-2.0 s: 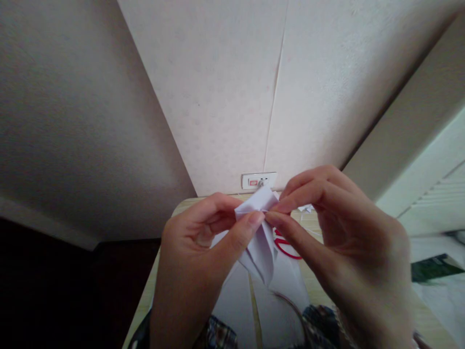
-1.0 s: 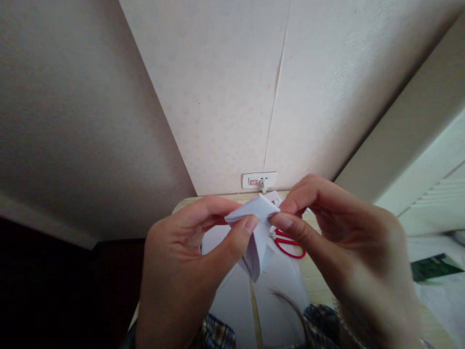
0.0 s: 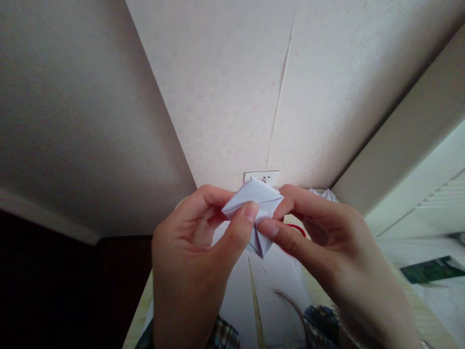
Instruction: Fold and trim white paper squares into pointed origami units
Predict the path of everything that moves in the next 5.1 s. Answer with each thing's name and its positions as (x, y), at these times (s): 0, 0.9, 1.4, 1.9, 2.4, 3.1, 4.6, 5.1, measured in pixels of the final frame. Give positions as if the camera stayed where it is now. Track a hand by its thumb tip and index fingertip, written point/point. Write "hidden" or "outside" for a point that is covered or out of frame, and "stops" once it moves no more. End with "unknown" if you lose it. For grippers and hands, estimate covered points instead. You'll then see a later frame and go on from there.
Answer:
folded white paper origami unit: (255, 209) (250, 206) (250, 204) (240, 202) (249, 199) (272, 219) (275, 222) (260, 207)
left hand: (255, 203)/(254, 215) (245, 189)/(247, 204) (244, 191)/(243, 202) (234, 185)/(233, 193) (242, 194)/(230, 195) (271, 225)/(270, 213) (281, 224)/(257, 194) (266, 213)/(236, 192)
right hand: (248, 214)/(266, 236) (243, 233)/(247, 224) (248, 228)/(270, 245) (250, 224)/(271, 242) (266, 209)/(285, 231) (280, 203)/(291, 215) (275, 199)/(284, 223) (262, 217)/(286, 244)

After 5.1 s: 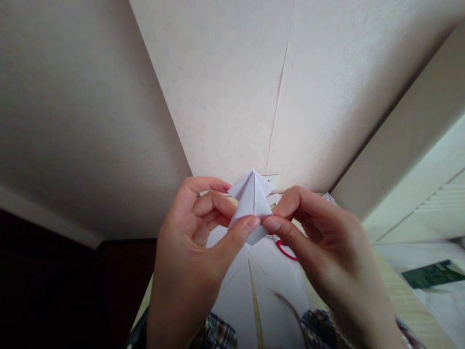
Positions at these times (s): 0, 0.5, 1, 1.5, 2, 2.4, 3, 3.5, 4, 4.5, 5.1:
folded white paper origami unit: (252, 206) (258, 213) (257, 210) (266, 214) (269, 217) (265, 215) (277, 210) (260, 207) (261, 210) (268, 225) (262, 227)
left hand: (258, 211)/(231, 192) (264, 216)/(238, 195) (260, 217)/(242, 195) (265, 218)/(244, 185) (253, 218)/(244, 214) (256, 209)/(233, 184) (255, 211)/(239, 192) (259, 212)/(251, 189) (261, 222)/(251, 190) (269, 227)/(263, 194) (269, 241)/(268, 198)
right hand: (254, 215)/(275, 237) (260, 211)/(275, 227) (252, 210)/(268, 215) (259, 207)/(272, 223) (258, 210)/(271, 226) (258, 211)/(271, 228) (271, 201)/(282, 212) (261, 202)/(268, 206) (253, 211)/(273, 227) (259, 215)/(284, 231) (256, 212)/(274, 225)

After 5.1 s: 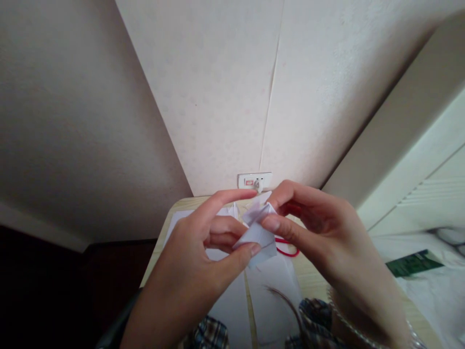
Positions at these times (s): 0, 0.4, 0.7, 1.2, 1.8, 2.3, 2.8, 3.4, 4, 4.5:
folded white paper origami unit: (258, 231) (262, 240) (264, 237) (262, 238) (259, 223) (265, 254) (244, 227) (243, 227) (246, 219) (261, 222)
left hand: (265, 244)/(263, 200) (269, 239)/(263, 192) (274, 232)/(256, 188) (245, 199)/(254, 201) (274, 230)/(266, 219) (274, 238)/(265, 209) (249, 223)/(241, 208) (247, 220)/(239, 201) (248, 226)/(239, 199) (261, 235)/(261, 218)
right hand: (251, 216)/(270, 229) (265, 206)/(286, 238) (284, 198)/(274, 182) (273, 215)/(285, 226) (273, 208)/(282, 217) (279, 219)/(278, 239) (275, 214)/(269, 204) (254, 233)/(255, 214) (254, 230)/(256, 237) (260, 216)/(270, 201)

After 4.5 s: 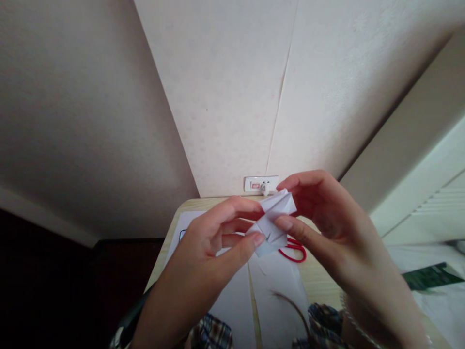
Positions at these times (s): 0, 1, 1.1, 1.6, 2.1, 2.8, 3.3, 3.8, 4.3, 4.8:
folded white paper origami unit: (271, 221) (273, 258) (274, 258) (246, 222) (247, 219) (254, 226) (259, 231) (251, 227) (248, 218) (249, 215)
left hand: (270, 233)/(271, 217) (274, 247)/(270, 203) (280, 255)/(273, 206) (253, 215)/(246, 206) (254, 212)/(246, 206) (258, 220)/(264, 217) (263, 228)/(270, 218) (256, 219)/(254, 219) (251, 209)/(245, 211) (255, 209)/(257, 199)
right hand: (270, 215)/(280, 201) (280, 222)/(290, 258) (276, 222)/(275, 248) (264, 267)/(269, 237) (267, 241)/(266, 240) (271, 222)/(266, 210) (272, 210)/(274, 219) (271, 237)/(273, 219) (262, 247)/(269, 241) (277, 233)/(268, 241)

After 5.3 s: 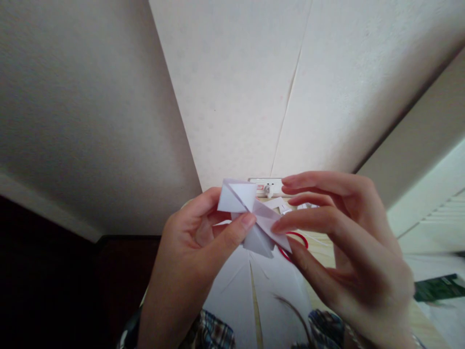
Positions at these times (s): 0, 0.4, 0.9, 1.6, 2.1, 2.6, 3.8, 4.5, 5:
left hand: (262, 216)/(259, 201) (257, 208)/(254, 201) (249, 208)/(238, 200) (254, 212)/(239, 202) (256, 209)/(254, 186) (257, 209)/(257, 196) (257, 217)/(252, 193) (258, 215)/(253, 194) (254, 216)/(252, 190)
right hand: (283, 230)/(273, 235) (282, 230)/(276, 235) (282, 222)/(279, 230) (272, 224)/(277, 228) (279, 216)/(276, 222) (273, 221)/(270, 229) (274, 220)/(276, 227) (270, 227)/(262, 221) (269, 218)/(262, 216)

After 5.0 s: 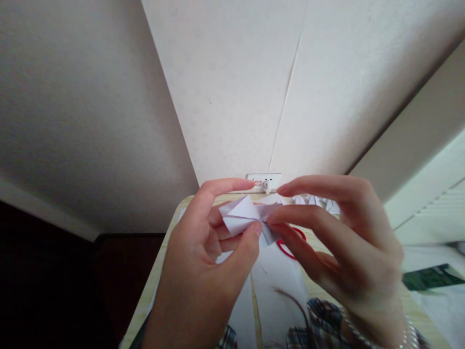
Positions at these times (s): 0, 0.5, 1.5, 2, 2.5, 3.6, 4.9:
left hand: (261, 218)/(259, 189) (270, 220)/(260, 190) (272, 229)/(260, 190) (275, 222)/(261, 194) (269, 227)/(259, 200) (273, 223)/(256, 192) (277, 220)/(257, 192)
right hand: (278, 219)/(270, 218) (272, 219)/(274, 223) (275, 218)/(287, 226) (277, 223)/(291, 230) (276, 224)/(300, 238) (276, 224)/(293, 217) (275, 221)/(287, 233)

